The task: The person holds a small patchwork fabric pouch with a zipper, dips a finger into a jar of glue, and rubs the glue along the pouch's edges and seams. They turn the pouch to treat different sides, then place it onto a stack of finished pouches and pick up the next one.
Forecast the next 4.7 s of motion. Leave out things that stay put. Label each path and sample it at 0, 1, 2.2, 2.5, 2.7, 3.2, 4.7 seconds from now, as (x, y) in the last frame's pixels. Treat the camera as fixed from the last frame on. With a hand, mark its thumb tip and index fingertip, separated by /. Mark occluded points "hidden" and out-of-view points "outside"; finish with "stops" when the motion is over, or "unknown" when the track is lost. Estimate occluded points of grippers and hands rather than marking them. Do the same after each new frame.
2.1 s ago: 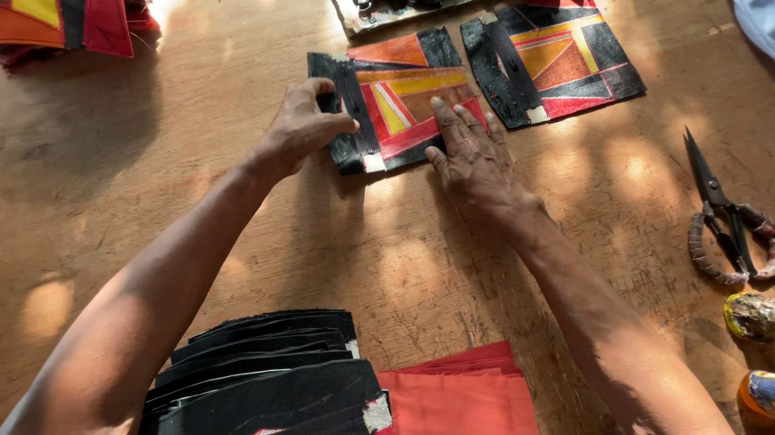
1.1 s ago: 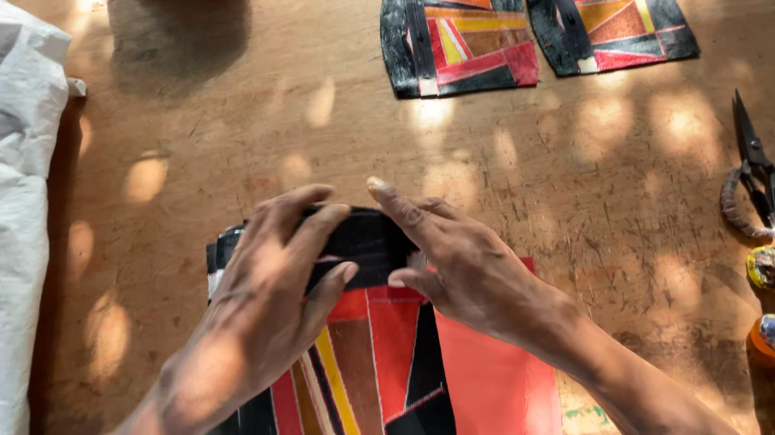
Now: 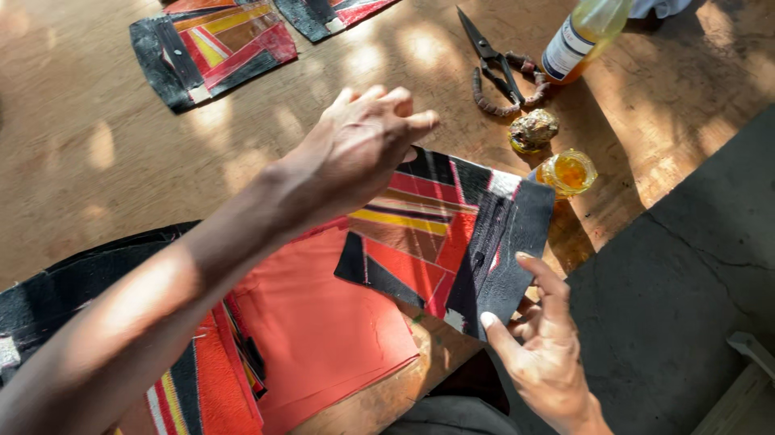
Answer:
patchwork zipper pouch with yellow and black stripes: (446, 239) (430, 272) (427, 249) (452, 258) (460, 258) (461, 254) (459, 241)
black scissors with wrapped handles: (496, 66) (515, 43) (580, 28) stops
left hand: (410, 151)/(423, 130) (510, 36)/(516, 36) (419, 241)/(395, 195) (443, 231)/(434, 181) (453, 227)/(457, 189) (460, 229)/(453, 201) (441, 229)/(451, 205)
right hand: (484, 322)/(520, 256) (497, 266)/(520, 223) (611, 237)/(626, 177) (589, 198)/(594, 133) (587, 198)/(586, 132) (605, 226)/(612, 158) (545, 389)/(534, 318)

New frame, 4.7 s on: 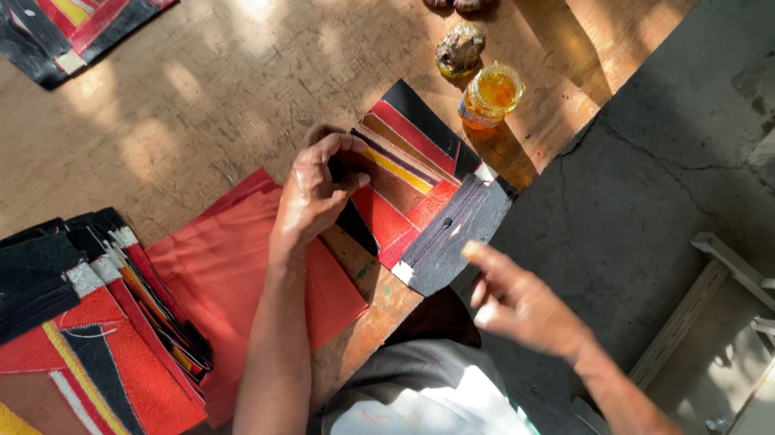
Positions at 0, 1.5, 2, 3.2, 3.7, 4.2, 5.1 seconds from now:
patchwork zipper pouch with yellow and black stripes: (414, 187) (412, 184) (415, 185) (425, 174) (424, 178) (418, 180) (417, 181)
left hand: (358, 181)/(362, 155) (353, 176)/(356, 143) (380, 173)/(359, 136) (396, 168)/(370, 123) (395, 172)/(370, 129) (390, 177)/(363, 134) (419, 171)/(441, 129)
right hand: (484, 317)/(470, 253) (479, 310)/(433, 270) (495, 293)/(457, 244) (547, 240)/(504, 182) (546, 254)/(496, 201) (525, 289)/(465, 244) (522, 264)/(499, 209)

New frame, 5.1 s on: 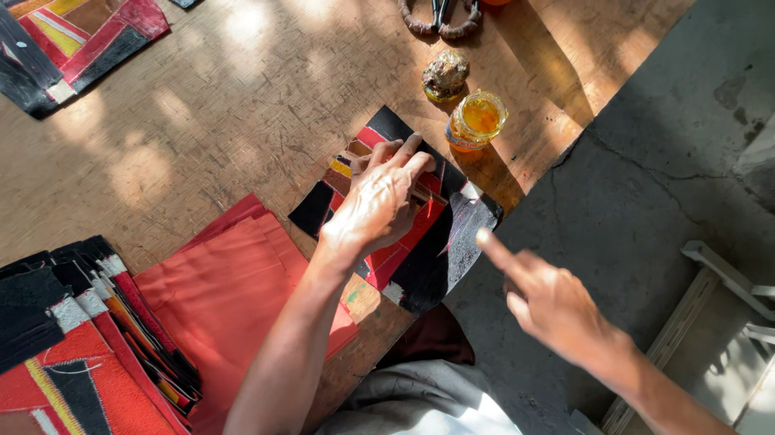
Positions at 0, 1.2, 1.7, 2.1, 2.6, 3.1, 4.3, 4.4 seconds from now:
patchwork zipper pouch with yellow and black stripes: (406, 211) (425, 265) (410, 241) (408, 238) (408, 236) (405, 239) (394, 233) (395, 232)
left hand: (407, 202)/(428, 162) (383, 221)/(382, 205) (375, 204)/(363, 193) (373, 202)/(365, 183) (368, 203)/(359, 184) (365, 202)/(355, 181) (345, 201)/(349, 178) (350, 203)/(348, 177)
right hand: (510, 291)/(486, 238) (535, 147)/(529, 136) (622, 175)/(654, 133) (508, 297)/(496, 225) (449, 371)/(411, 326) (471, 333)/(433, 269) (449, 366)/(391, 329) (466, 346)/(403, 308)

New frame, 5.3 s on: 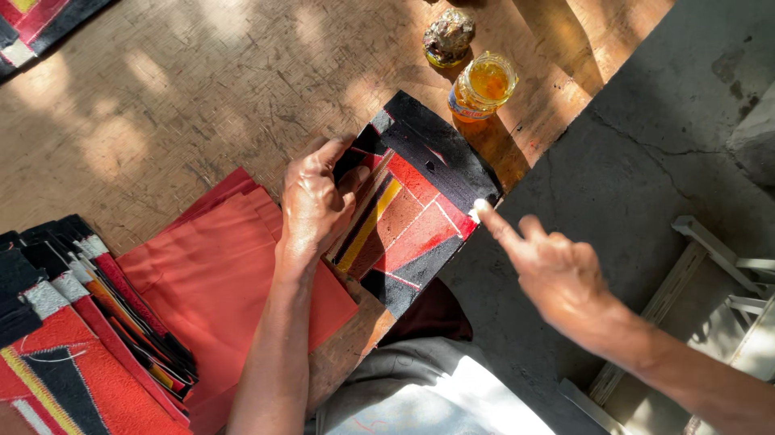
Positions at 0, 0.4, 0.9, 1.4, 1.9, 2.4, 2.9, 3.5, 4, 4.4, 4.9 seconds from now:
patchwork zipper pouch with yellow and black stripes: (409, 203) (408, 203) (406, 201) (409, 201) (410, 201) (409, 200) (407, 204) (372, 174) (395, 178) (406, 182) (407, 185)
left hand: (360, 171)/(355, 141) (362, 171)/(357, 141) (363, 168)/(356, 137) (365, 170)/(358, 139) (366, 167)/(358, 138) (359, 173)/(358, 136) (365, 171)/(358, 140) (313, 165)/(297, 150) (376, 226)/(359, 185) (393, 235)/(372, 193) (390, 238)/(372, 200)
right hand: (532, 248)/(483, 207) (513, 275)/(467, 222) (496, 114)/(498, 90) (500, 266)/(477, 214) (477, 305)/(452, 223) (450, 333)/(403, 288) (521, 240)/(492, 182) (558, 184)/(562, 111) (491, 142)/(482, 87) (553, 142)/(570, 104) (497, 296)/(475, 232)

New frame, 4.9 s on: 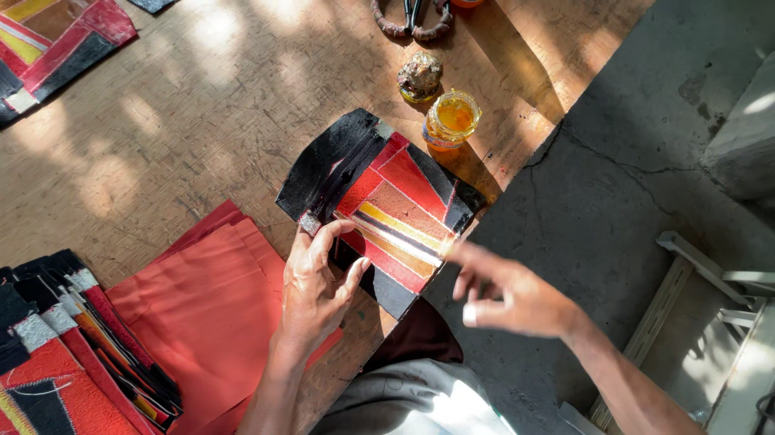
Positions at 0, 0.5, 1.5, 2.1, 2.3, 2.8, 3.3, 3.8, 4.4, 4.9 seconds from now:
right hand: (475, 313)/(451, 252) (457, 295)/(441, 223) (455, 324)/(393, 288) (470, 311)/(411, 274) (503, 263)/(456, 218) (503, 252)/(460, 205) (459, 159)/(463, 119) (492, 172)/(514, 121) (431, 322)/(397, 249) (433, 334)/(383, 291)

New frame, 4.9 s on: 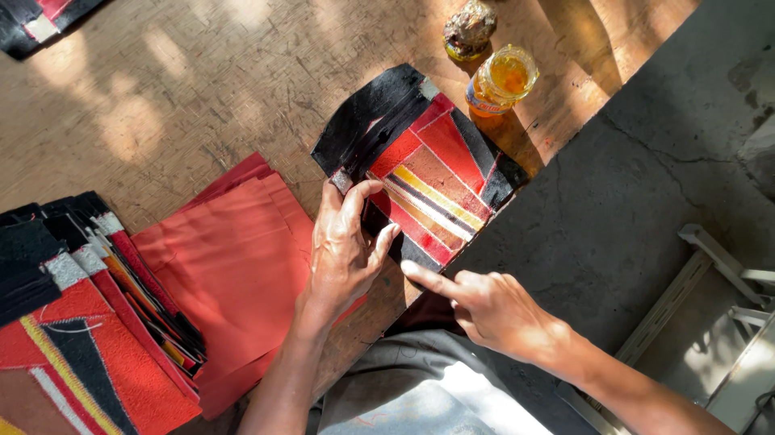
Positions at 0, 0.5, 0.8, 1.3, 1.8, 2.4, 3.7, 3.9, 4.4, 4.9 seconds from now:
patchwork zipper pouch with yellow and black stripes: (419, 169) (421, 174) (423, 174) (425, 173) (427, 177) (391, 168) (414, 189) (416, 189) (413, 189) (408, 189)
left hand: (395, 227)/(377, 183) (397, 225)/(379, 182) (399, 224)/(380, 180) (404, 222)/(387, 176) (393, 144)/(356, 69) (320, 143)/(293, 104) (375, 242)/(360, 198) (377, 244)/(362, 199) (374, 248)/(358, 200) (371, 249)/(357, 201)
right hand: (461, 306)/(415, 259) (506, 273)/(453, 228) (530, 272)/(484, 217) (490, 283)/(447, 223) (503, 268)/(490, 204) (541, 131)/(536, 78) (532, 259)/(525, 179) (520, 263)/(509, 189) (464, 314)/(443, 252) (483, 267)/(485, 189)

